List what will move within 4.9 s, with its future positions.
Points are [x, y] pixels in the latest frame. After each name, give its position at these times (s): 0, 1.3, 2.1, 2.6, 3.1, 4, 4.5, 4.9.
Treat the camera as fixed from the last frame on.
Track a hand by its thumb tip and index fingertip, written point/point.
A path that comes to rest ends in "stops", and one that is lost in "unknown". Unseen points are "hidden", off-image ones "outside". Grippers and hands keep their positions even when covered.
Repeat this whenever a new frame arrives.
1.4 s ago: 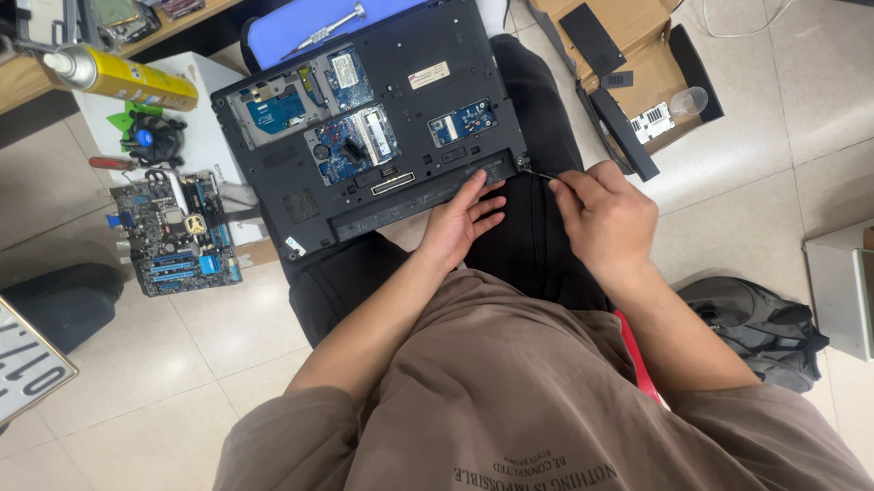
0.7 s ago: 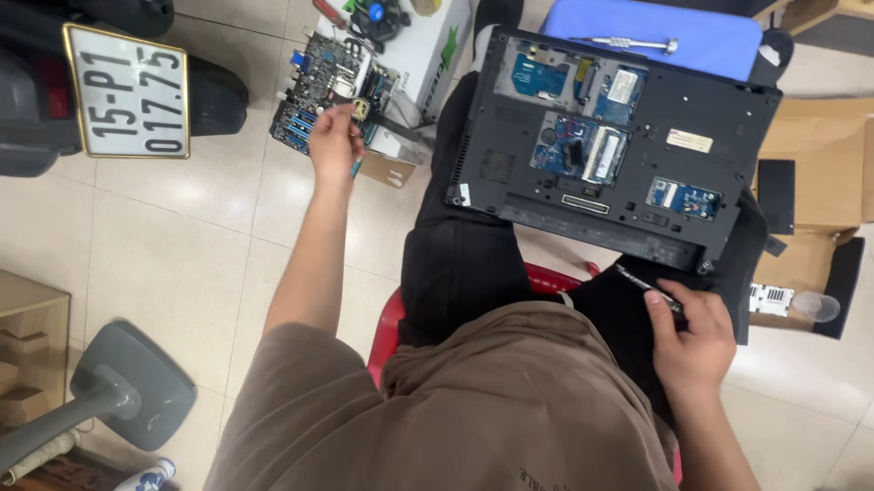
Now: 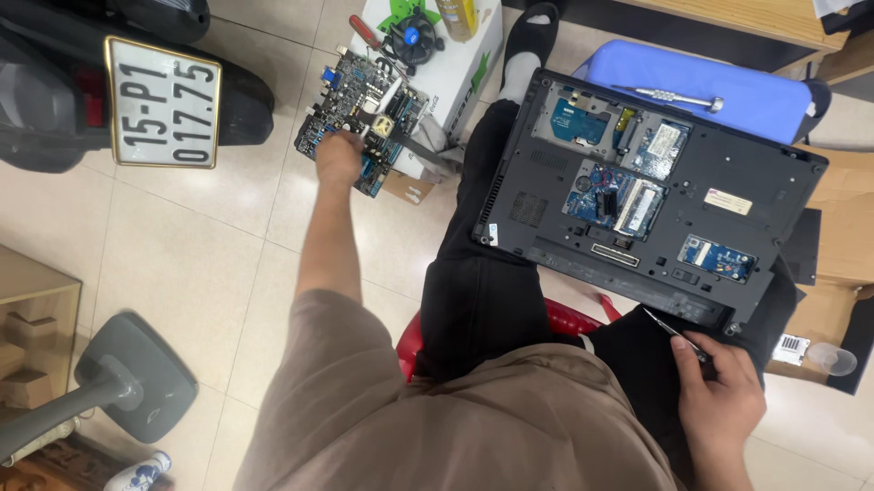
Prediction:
small gold and black socket cover: [382, 125] [384, 106] [391, 103] [391, 103] [391, 103] hidden hidden [367, 97]
left hand: [360, 145]/[362, 146] [381, 99]/[379, 118] [362, 135]/[364, 134] [378, 155]/[362, 146] [353, 126]/[350, 123] [346, 95]/[345, 111] [375, 84]/[383, 107] [372, 105]/[378, 111]

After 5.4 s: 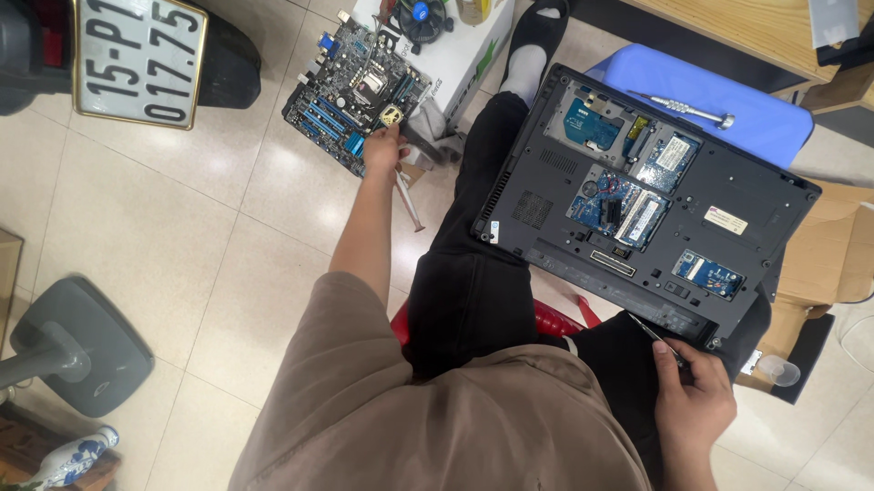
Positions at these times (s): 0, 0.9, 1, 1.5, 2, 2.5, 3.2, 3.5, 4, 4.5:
black tweezers: [658, 340] [666, 351] [671, 353] [685, 339] [722, 254] [690, 239] [697, 252] [697, 252] [697, 252] [636, 274]
white and pink toothbrush: [403, 188] [425, 223] [448, 236] [524, 343] [588, 321] [577, 329] [657, 378] [650, 364] [467, 249] [470, 230]
left hand: [395, 124]/[397, 129] [466, 169]/[456, 177] [505, 211]/[496, 212] [554, 323]/[547, 344] [619, 286]/[603, 339] [598, 294]/[612, 340] [627, 339]/[664, 341] [570, 299]/[577, 286] [488, 203]/[494, 244] [515, 209]/[497, 172]
right hand: [662, 346]/[670, 342] [662, 350]/[675, 345] [668, 354]/[681, 351] [682, 356]/[690, 341] [714, 260]/[735, 252] [689, 254]/[705, 248] [640, 367]/[643, 347] [612, 364]/[633, 350] [682, 271]/[718, 253] [632, 290]/[640, 272]

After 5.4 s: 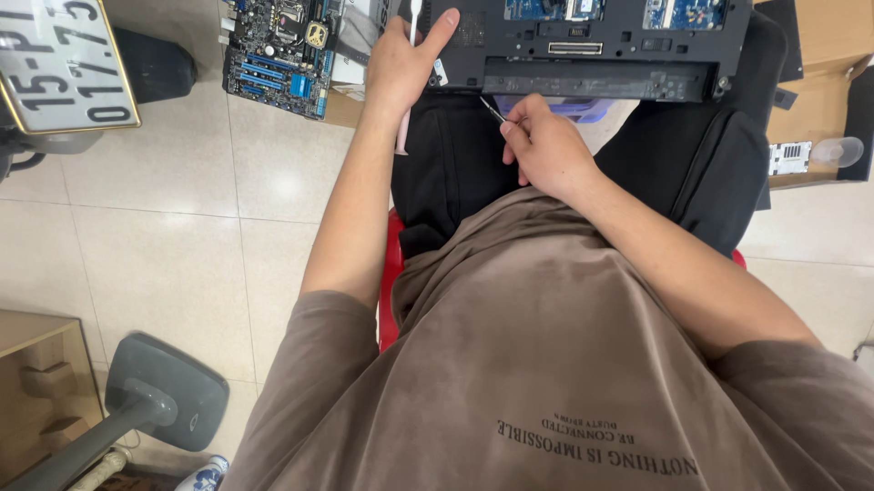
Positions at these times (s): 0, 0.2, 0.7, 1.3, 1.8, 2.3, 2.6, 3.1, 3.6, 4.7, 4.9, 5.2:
black laptop: [584, 27] [583, 48] [589, 52] [590, 33] [586, 8] outside outside outside outside outside stops
black tweezers: [503, 120] [496, 126] [502, 140] [495, 120] [495, 110] [506, 89] [503, 69] [475, 79] hidden hidden hidden outside
white and pink toothbrush: [408, 74] [407, 81] [415, 87] [416, 85] [414, 73] [390, 112] [394, 115] [398, 116] [399, 117] [406, 124] [424, 140] [426, 141]
left hand: [452, 15]/[421, 50] [453, 24]/[422, 66] [457, 32]/[442, 52] [456, 30]/[440, 63] [427, 8]/[428, 61] [420, 70]/[426, 72] [424, 78]/[429, 71] [436, 85]/[432, 76] [435, 88]/[430, 77] [431, 101]/[435, 101] [443, 120]/[440, 132] [445, 125]/[442, 146]
right hand: [507, 126]/[509, 129] [501, 134]/[503, 138] [503, 137]/[501, 142] [491, 121]/[492, 145] [492, 113]/[493, 136] [504, 101]/[497, 107] [505, 65]/[512, 81] [482, 75]/[488, 82] [486, 86]/[502, 96] unknown

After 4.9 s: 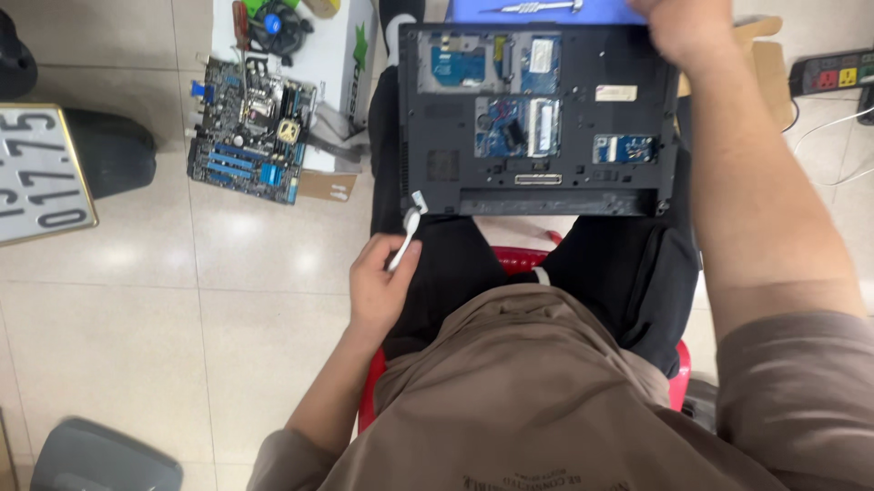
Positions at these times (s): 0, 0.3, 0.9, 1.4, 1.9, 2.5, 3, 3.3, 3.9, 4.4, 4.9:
black laptop: [539, 117] [539, 117] [539, 117] [537, 119] [534, 122] [530, 122] [532, 125] [567, 126] [544, 115] [540, 122] [540, 122]
black tweezers: hidden outside hidden hidden hidden hidden hidden hidden hidden [595, 2] [595, 2]
white and pink toothbrush: [395, 262] [396, 262] [569, 284] [709, 246] [706, 239] [693, 193] [683, 191] [718, 174] [633, 82] [650, 146] [648, 153]
yellow spray can: [321, 5] [321, 5] [321, 5] [321, 5] [321, 5] [321, 5] [321, 5] [321, 5] [321, 5] [321, 5] outside
left hand: [413, 244]/[410, 252] [414, 248]/[412, 264] [587, 275]/[614, 265] [614, 191]/[611, 157] [624, 195]/[615, 158] [622, 192]/[619, 161] [624, 193]/[623, 160] [597, 206]/[585, 193] [441, 180]/[427, 163] outside outside
right hand: outside [587, 1]/outside [550, 315]/[547, 275] [704, 237]/[693, 234] [689, 228]/[683, 233] [668, 185]/[664, 196] [661, 185]/[654, 190] [695, 176]/[709, 168] [642, 84]/[640, 65] [650, 147]/[657, 129] [644, 153]/[651, 134]

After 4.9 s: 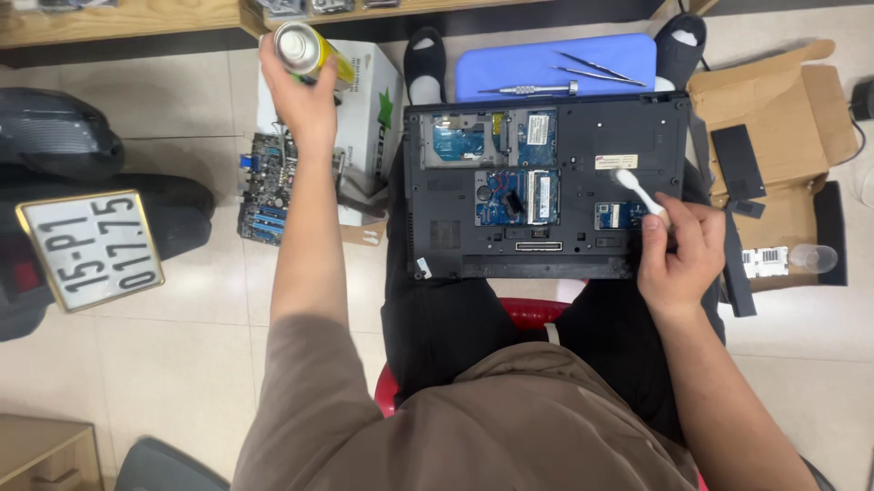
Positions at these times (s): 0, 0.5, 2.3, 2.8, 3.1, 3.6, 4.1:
white and pink toothbrush: [658, 211] [684, 224] [842, 203] [688, 222] [639, 274] [630, 277] [562, 289]
yellow spray can: [314, 57] [444, 272] hidden hidden hidden hidden hidden
left hand: [326, 57]/[269, 32] [437, 295]/[367, 176] unknown
right hand: [653, 213]/[661, 192] [667, 248]/[669, 218] [808, 230]/[807, 190] [689, 225]/[709, 229] [638, 278]/[662, 269] [626, 284]/[641, 284] [571, 295]/[585, 301]

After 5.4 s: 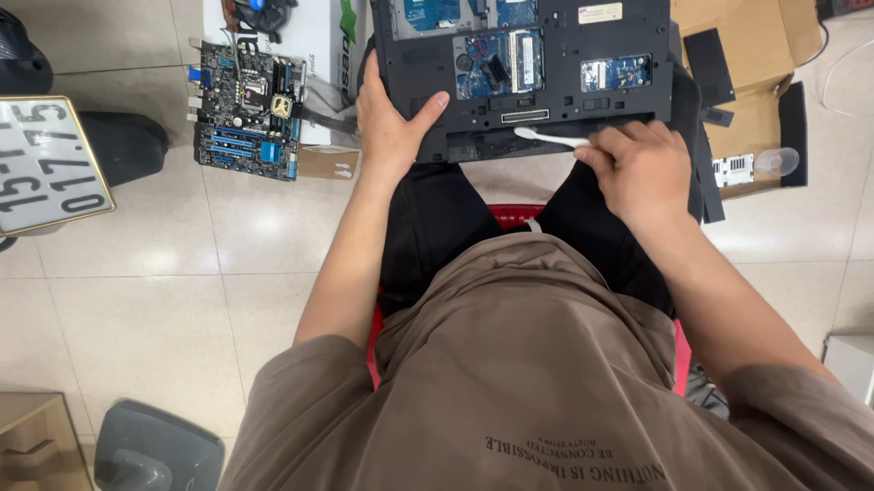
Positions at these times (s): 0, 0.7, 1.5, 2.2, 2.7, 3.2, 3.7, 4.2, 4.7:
white and pink toothbrush: [582, 143] [500, 175] [543, 164] [516, 183] [551, 174] [561, 176] [573, 160] [580, 150] [514, 187]
right hand: [573, 143]/[593, 143] [508, 179]/[520, 184] [533, 168]/[551, 176] [522, 193]/[537, 192] [558, 186]/[569, 185] [554, 175]/[556, 177] [569, 146]/[551, 161] [570, 141]/[550, 154] [515, 170]/[491, 191]

